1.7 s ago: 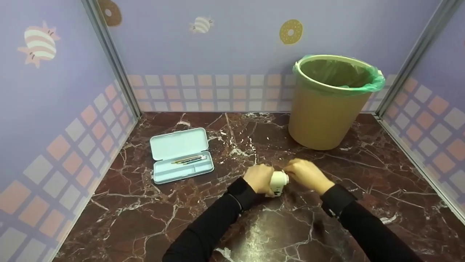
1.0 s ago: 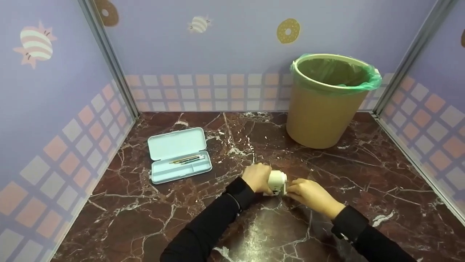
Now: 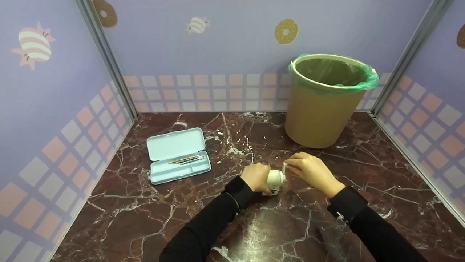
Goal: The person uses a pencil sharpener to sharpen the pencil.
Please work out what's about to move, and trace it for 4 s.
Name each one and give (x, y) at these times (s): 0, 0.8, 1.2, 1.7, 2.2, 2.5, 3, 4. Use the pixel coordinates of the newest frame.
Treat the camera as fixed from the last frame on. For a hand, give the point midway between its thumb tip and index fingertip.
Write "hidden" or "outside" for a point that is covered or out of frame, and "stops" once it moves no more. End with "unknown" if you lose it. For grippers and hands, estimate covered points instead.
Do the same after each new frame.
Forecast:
left hand: (265, 182) (266, 182) (265, 182) (265, 182) (265, 182) (265, 182) (266, 182) (274, 181)
right hand: (283, 162) (283, 182) (284, 191) (287, 179) (283, 161) (281, 167) (284, 185) (285, 173)

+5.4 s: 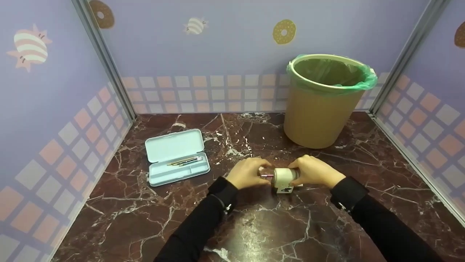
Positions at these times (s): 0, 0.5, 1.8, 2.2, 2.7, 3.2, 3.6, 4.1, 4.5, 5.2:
pink pencil: (267, 175) (267, 175) (268, 176) (268, 176) (267, 176) (266, 175) (264, 176) (263, 176) (249, 174) (263, 166)
left hand: (268, 172) (265, 174) (264, 174) (262, 174) (261, 175) (259, 175) (257, 175) (253, 175) (240, 174) (255, 166)

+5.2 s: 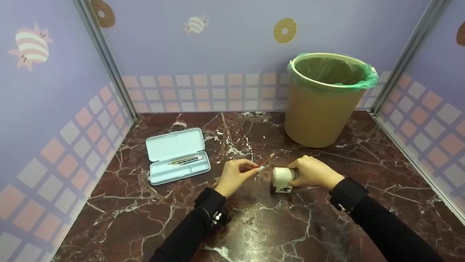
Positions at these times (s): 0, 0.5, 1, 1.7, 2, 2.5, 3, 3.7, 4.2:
pink pencil: (264, 164) (274, 159) (273, 156) (274, 155) (274, 155) (266, 158) (252, 166) (239, 172) (223, 166)
left hand: (256, 165) (269, 164) (272, 163) (273, 161) (273, 161) (264, 159) (249, 163) (233, 171) (180, 169)
right hand: (288, 176) (287, 176) (286, 174) (277, 156) (272, 155) (266, 156) (257, 164) (246, 168) (226, 164)

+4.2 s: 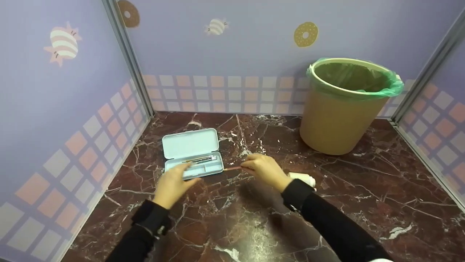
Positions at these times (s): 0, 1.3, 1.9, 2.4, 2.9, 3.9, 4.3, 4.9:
pink pencil: (237, 168) (203, 157) (200, 158) (201, 159) (201, 159) (206, 160) stops
left hand: (195, 168) (174, 169) (173, 170) (173, 171) (173, 171) (205, 159) (252, 169) (272, 177)
right hand: (240, 165) (213, 156) (211, 157) (212, 156) (213, 155) (240, 159) (275, 166) (295, 180)

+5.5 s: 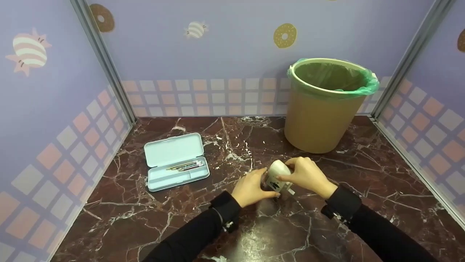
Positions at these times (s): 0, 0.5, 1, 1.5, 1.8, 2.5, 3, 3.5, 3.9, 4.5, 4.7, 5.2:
white hand-crank pencil sharpener: (279, 176) (278, 173) (273, 175) (273, 183) (272, 184) (272, 175) (272, 171) (269, 175) (265, 185) stops
left hand: (270, 178) (270, 176) (266, 179) (265, 185) (264, 187) (267, 179) (266, 172) (263, 175) (261, 184) (258, 186) stops
right hand: (278, 172) (275, 170) (277, 174) (274, 179) (272, 181) (272, 171) (268, 169) (268, 173) (270, 184) (266, 188) stops

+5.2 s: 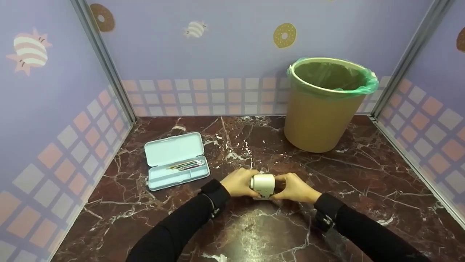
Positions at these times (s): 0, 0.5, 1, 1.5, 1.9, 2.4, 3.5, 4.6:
clear shavings drawer: hidden (278, 189) (281, 191) (287, 193) (298, 196) (313, 175) (348, 73) hidden
right hand: (266, 189) (268, 189) (271, 189) (279, 190) (300, 191) (316, 174) (348, 73) (340, 69)

